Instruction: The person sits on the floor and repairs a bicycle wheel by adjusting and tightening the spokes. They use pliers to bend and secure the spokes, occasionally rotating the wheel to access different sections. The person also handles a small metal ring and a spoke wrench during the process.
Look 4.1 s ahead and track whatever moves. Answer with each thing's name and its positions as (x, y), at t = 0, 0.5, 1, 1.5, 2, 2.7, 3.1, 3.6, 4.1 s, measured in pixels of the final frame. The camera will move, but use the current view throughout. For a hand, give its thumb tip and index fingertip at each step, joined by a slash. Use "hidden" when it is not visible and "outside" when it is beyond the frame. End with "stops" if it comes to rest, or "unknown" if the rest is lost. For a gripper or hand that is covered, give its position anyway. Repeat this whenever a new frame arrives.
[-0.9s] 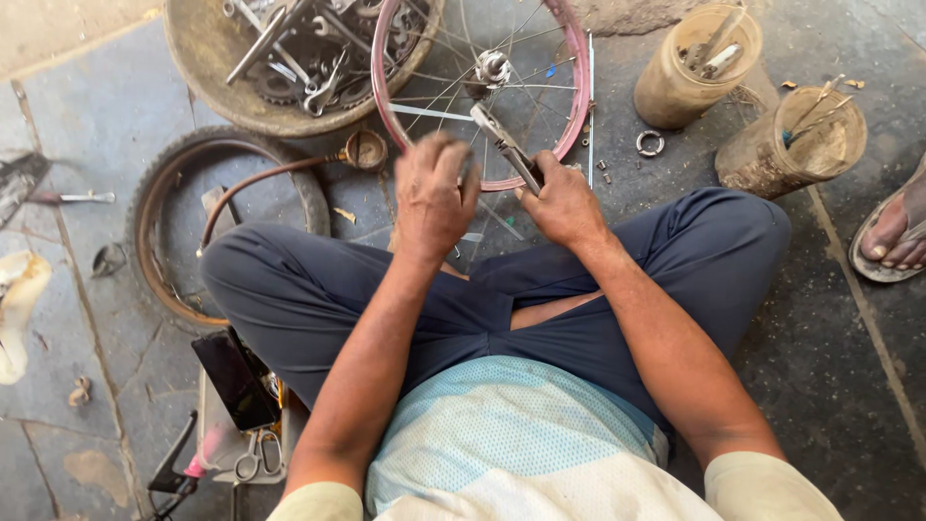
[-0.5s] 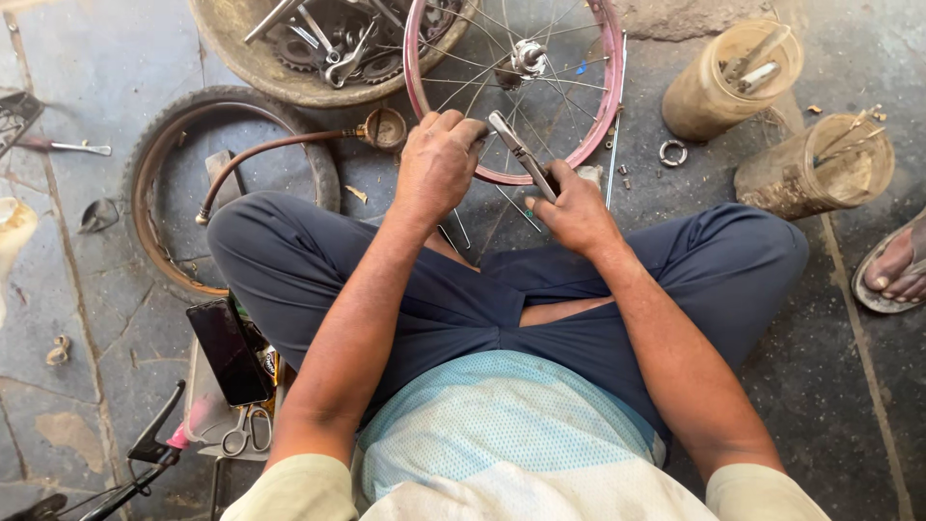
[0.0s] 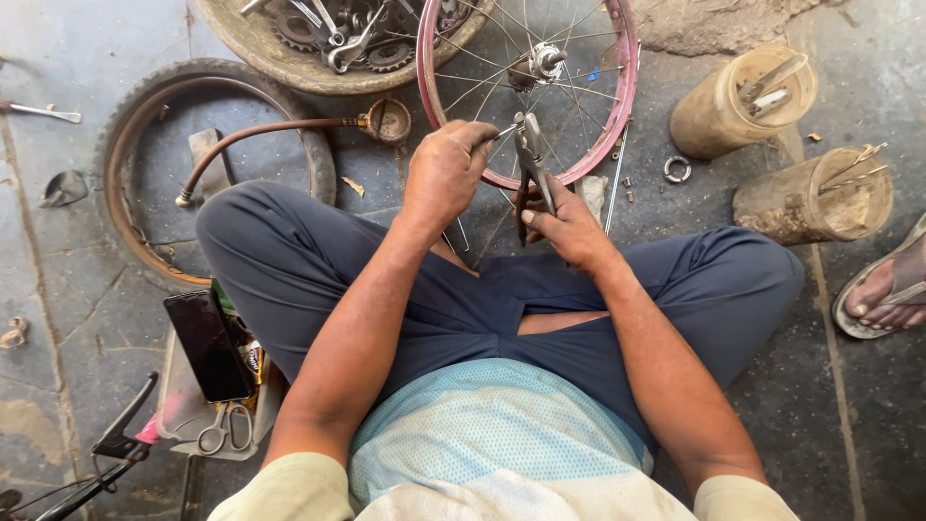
metal pliers: (532, 171) (529, 173) (534, 171) (537, 173) (528, 174) (513, 205) (512, 230) stops
loose steel spoke: (489, 139) (494, 143) (492, 143) (494, 148) (458, 150) (462, 101) (425, 126) (526, 185) (587, 96)
left hand: (490, 142)/(495, 131) (490, 148)/(498, 132) (496, 147)/(503, 131) (501, 146)/(510, 133) (492, 139)/(499, 124) (460, 114)/(460, 106) (407, 90)/(405, 87) (532, 166)/(528, 161) (477, 70)/(493, 83)
right hand: (527, 217)/(518, 179) (526, 224)/(532, 160) (517, 217)/(533, 159) (516, 211)/(528, 191) (516, 215)/(518, 176) (521, 235)/(509, 189) (517, 235)/(520, 216) (522, 204)/(522, 200) (572, 154)/(568, 145)

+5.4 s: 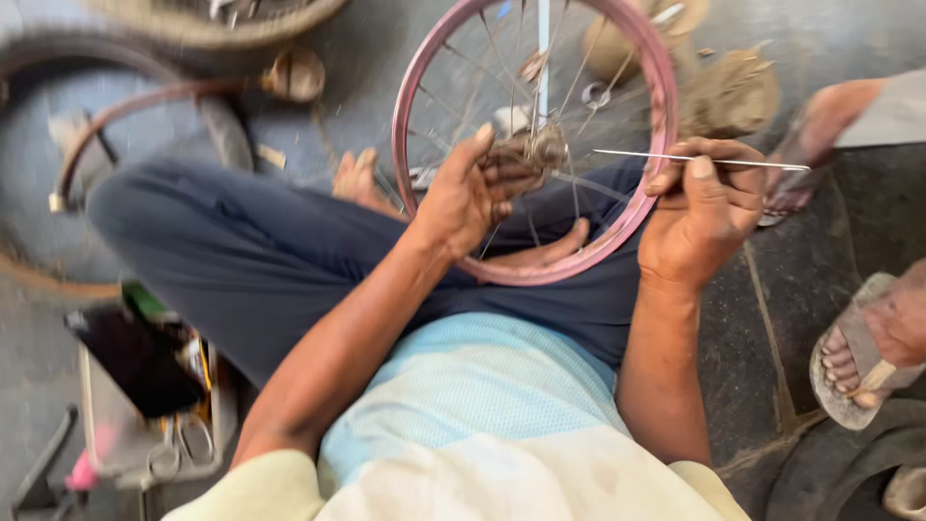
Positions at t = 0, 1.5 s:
loose steel spoke: (700, 159) (564, 141)
pink-rimmed spoked bicycle wheel: (535, 139) (535, 119)
left hand: (482, 124)/(526, 143) (485, 155)/(498, 130)
right hand: (696, 159)/(705, 150) (540, 148)/(548, 141)

